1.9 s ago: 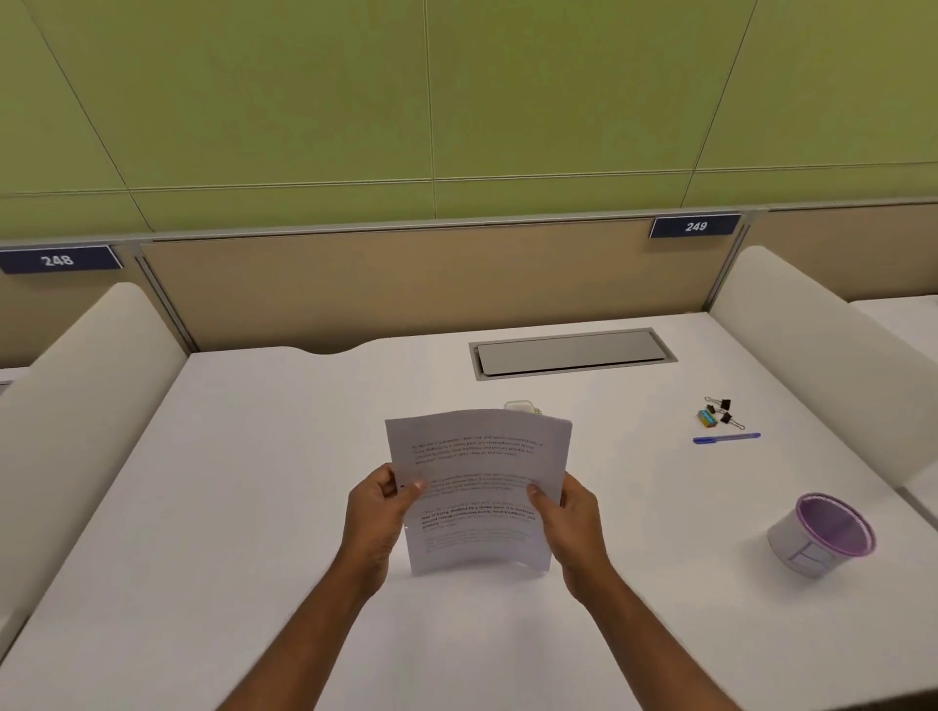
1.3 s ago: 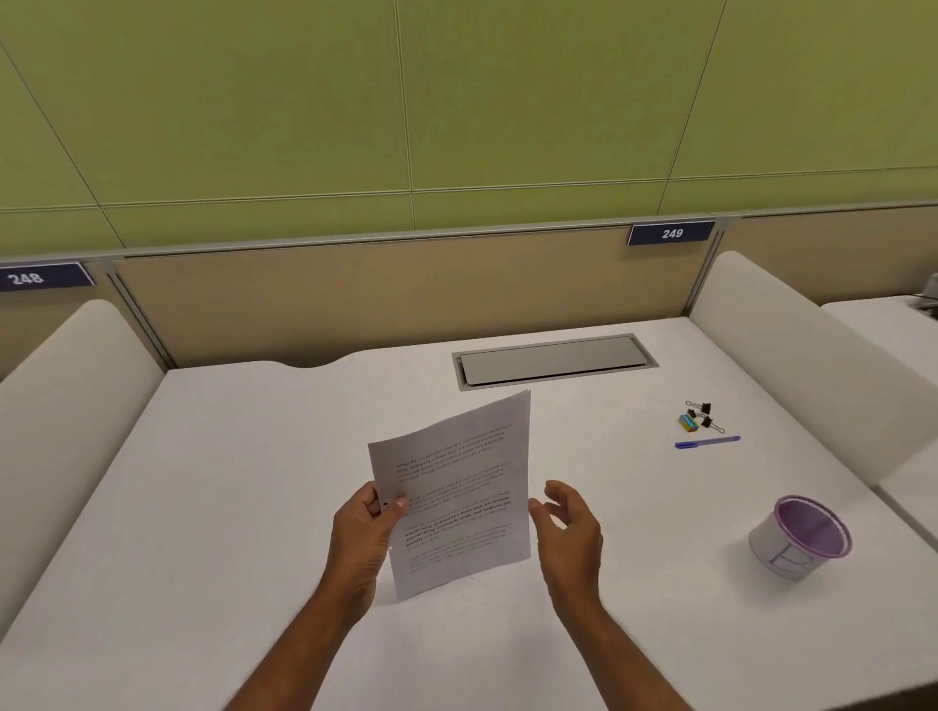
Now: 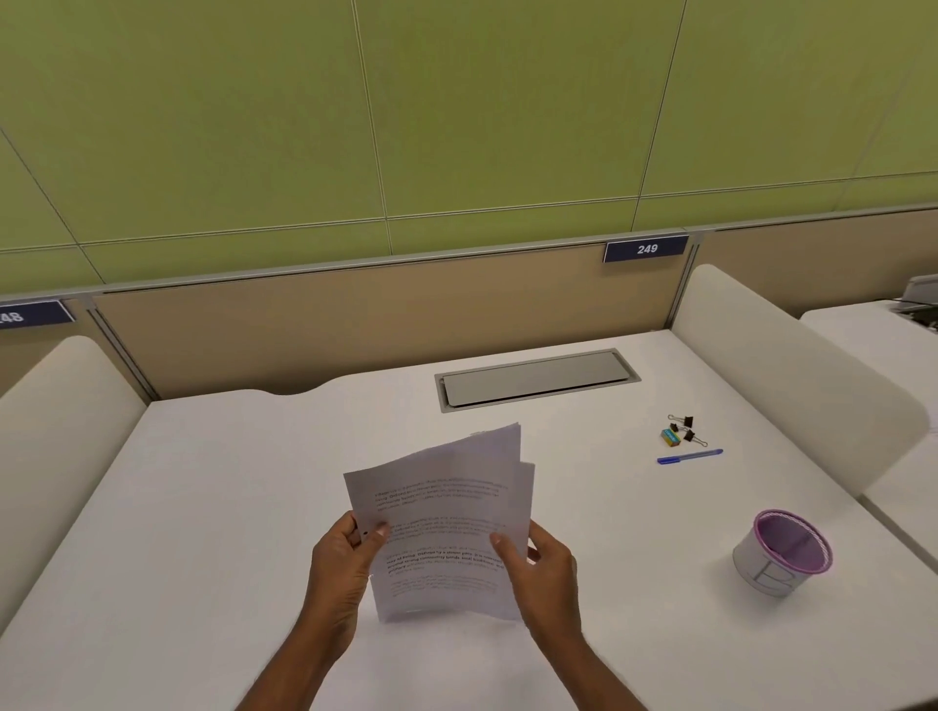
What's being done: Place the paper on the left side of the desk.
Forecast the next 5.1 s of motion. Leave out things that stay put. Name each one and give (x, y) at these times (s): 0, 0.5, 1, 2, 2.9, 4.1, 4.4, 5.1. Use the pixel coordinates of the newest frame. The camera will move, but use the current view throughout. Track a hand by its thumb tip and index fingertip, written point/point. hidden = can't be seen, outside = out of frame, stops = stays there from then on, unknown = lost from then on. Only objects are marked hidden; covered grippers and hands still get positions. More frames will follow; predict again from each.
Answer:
printed paper sheets: (444, 528) (448, 509) (453, 512) (455, 518) (357, 475) (151, 588) (142, 609) (142, 610)
left hand: (386, 526)/(386, 503) (389, 509)/(392, 489) (393, 507)/(394, 485) (397, 516)/(399, 497) (267, 472)/(272, 450) (55, 605)/(63, 607) (47, 623)/(60, 623) (51, 626)/(31, 625)
right hand: (497, 534)/(496, 517) (513, 525)/(518, 491) (514, 517)/(508, 498) (512, 525)/(503, 511) (378, 494)/(373, 482) (197, 576)/(203, 557) (185, 587)/(199, 564) (180, 580)/(214, 541)

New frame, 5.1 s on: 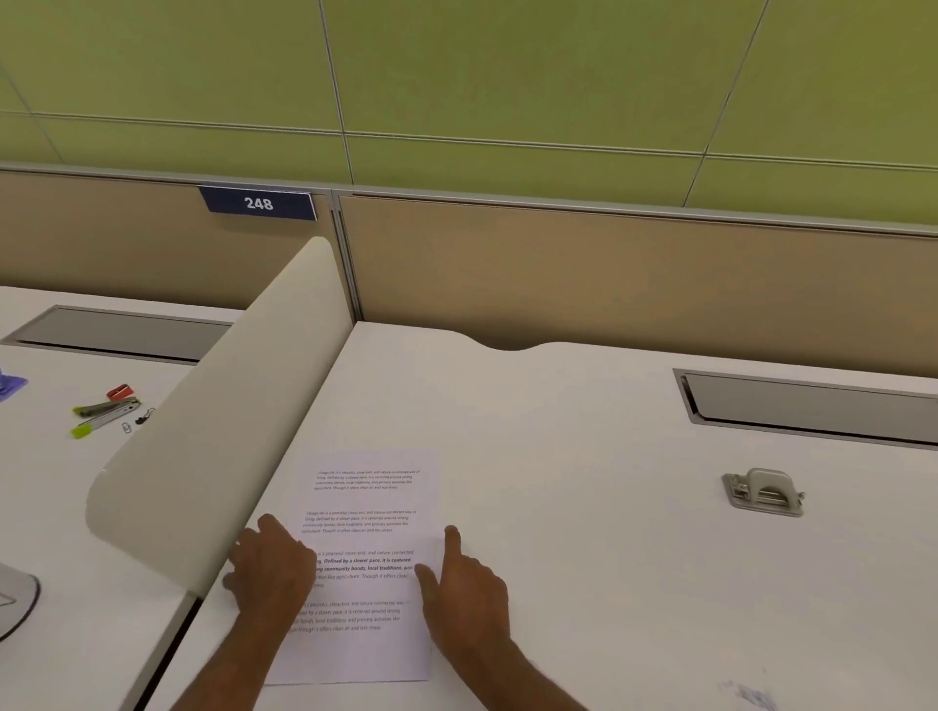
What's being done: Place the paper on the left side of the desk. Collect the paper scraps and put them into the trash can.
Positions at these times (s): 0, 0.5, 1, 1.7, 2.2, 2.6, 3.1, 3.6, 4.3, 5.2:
left hand: (291, 555)/(272, 546) (550, 618)/(541, 582) (677, 672)/(644, 611) (675, 676)/(661, 615) stops
right hand: (425, 555)/(453, 515) outside/(797, 672) outside/(837, 669) outside/(755, 654) (742, 708)/(773, 652) outside/(804, 655) (714, 668)/(772, 616) outside/(830, 654) (762, 694)/(806, 624) (756, 642)/(792, 602)

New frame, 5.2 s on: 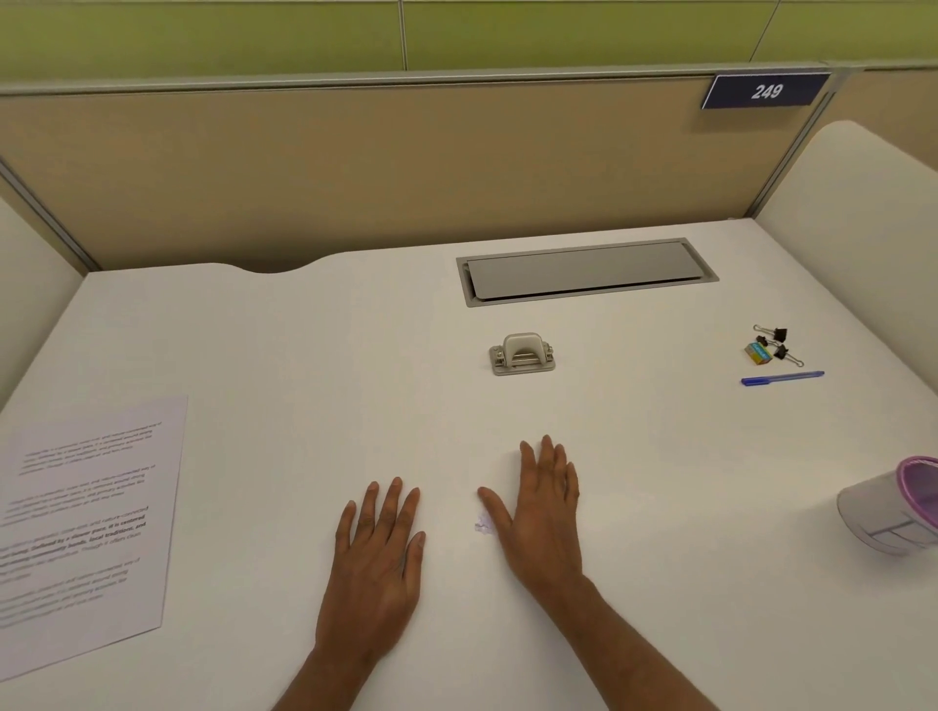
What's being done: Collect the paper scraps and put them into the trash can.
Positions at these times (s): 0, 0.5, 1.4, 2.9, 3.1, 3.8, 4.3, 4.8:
pile of paper scraps: (484, 523) (486, 524) hidden hidden hidden (540, 513) (679, 499) outside
left hand: (413, 538)/(411, 491) (414, 539)/(410, 491) (415, 540)/(410, 492) (415, 541)/(410, 493) (414, 541)/(411, 493) (452, 517)/(439, 464) (552, 518)/(528, 464) (727, 519)/(683, 476)
right hand: (488, 487)/(526, 444) (475, 547)/(497, 507) (483, 539)/(475, 534) (506, 563)/(481, 555) (498, 550)/(477, 543) (549, 512)/(539, 494) (714, 514)/(683, 481) outside

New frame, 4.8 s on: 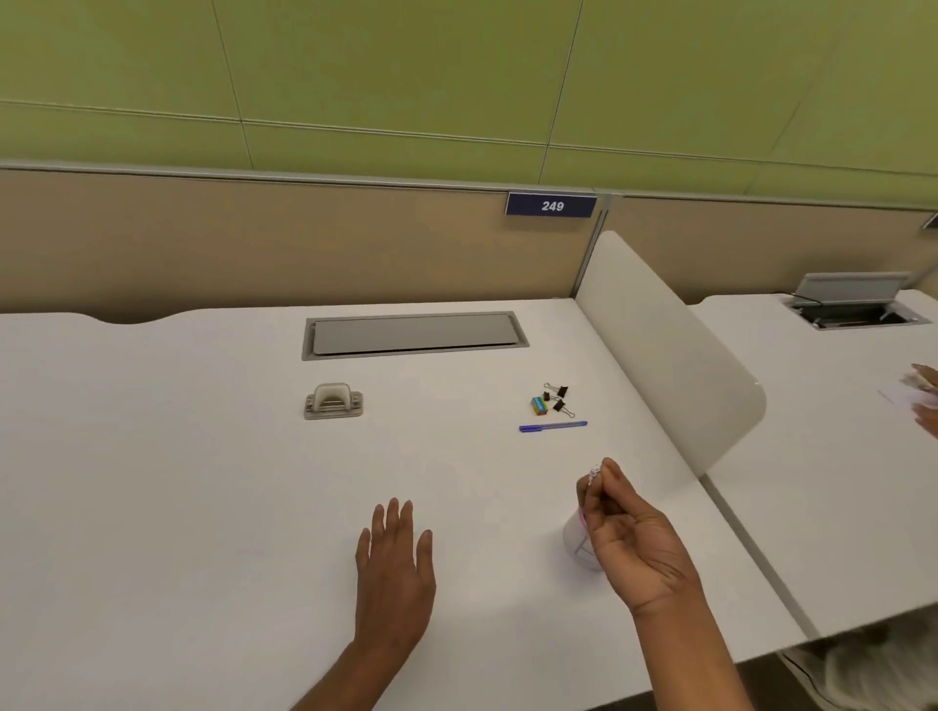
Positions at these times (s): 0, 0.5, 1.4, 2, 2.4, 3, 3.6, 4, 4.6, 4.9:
pile of paper scraps: (594, 475) (600, 530) stops
left hand: (421, 532)/(404, 499) (486, 545)/(459, 510) (478, 555)/(461, 520) (205, 589)/(190, 565) (211, 588)/(206, 551) (219, 590)/(219, 546) (212, 587)/(203, 547) stops
right hand: (599, 478)/(596, 461) (616, 507)/(606, 498) (601, 493)/(608, 480) (340, 558)/(334, 543) (265, 554)/(247, 539) (253, 542)/(243, 532) (226, 553)/(226, 533) (243, 574)/(229, 558) (238, 586)/(229, 574) (239, 587)/(227, 574)

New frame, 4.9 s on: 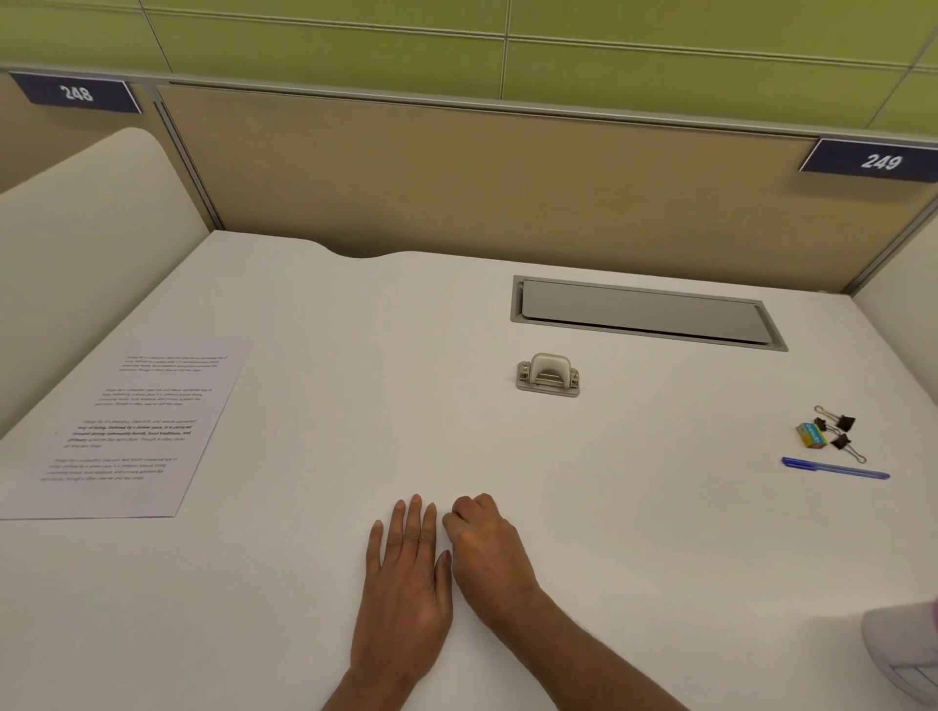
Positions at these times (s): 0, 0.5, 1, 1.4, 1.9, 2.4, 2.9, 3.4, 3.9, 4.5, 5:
small pinch of paper scraps: hidden hidden (625, 516) (936, 587) outside hidden hidden hidden hidden hidden hidden
left hand: (440, 554)/(428, 509) (439, 555)/(427, 508) (537, 553)/(520, 500) (710, 580)/(686, 521) (751, 604)/(714, 552) (747, 604)/(713, 551) (753, 600)/(722, 546) (490, 553)/(473, 508) (429, 546)/(420, 506) stops
right hand: (456, 559)/(450, 545) (477, 513)/(477, 498) (639, 539)/(621, 511) outside outside outside outside (656, 557)/(661, 539) (495, 530)/(479, 514) (465, 526)/(456, 511) (473, 519)/(458, 519)

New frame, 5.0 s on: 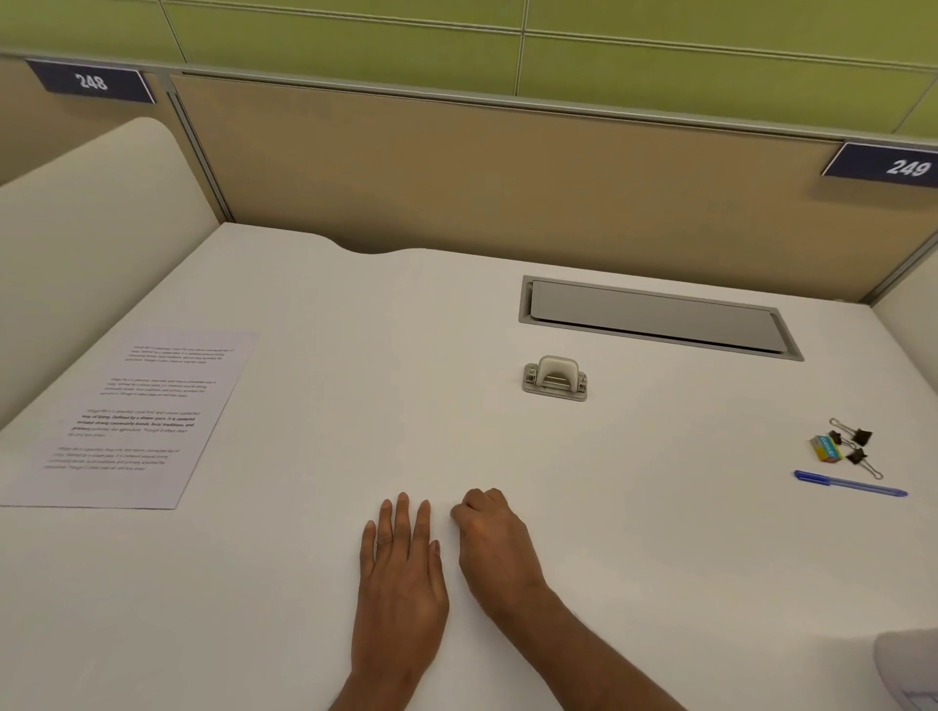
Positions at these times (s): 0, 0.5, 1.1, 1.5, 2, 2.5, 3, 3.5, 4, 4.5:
left hand: (429, 552)/(421, 509) (429, 551)/(421, 510) (464, 531)/(462, 504) (472, 523)/(473, 518) (459, 517)/(472, 526) (532, 549)/(544, 545) (563, 565)/(580, 545) (473, 522)/(468, 507) (463, 517)/(475, 525) (576, 578)/(592, 576)
right hand: (474, 522)/(459, 522) (484, 505)/(470, 499) (553, 525)/(546, 513) (563, 512)/(539, 501) (564, 506)/(535, 495) (565, 505)/(531, 493) (568, 509)/(531, 499) (580, 511)/(545, 498) (577, 510)/(540, 496) (575, 513)/(537, 500)

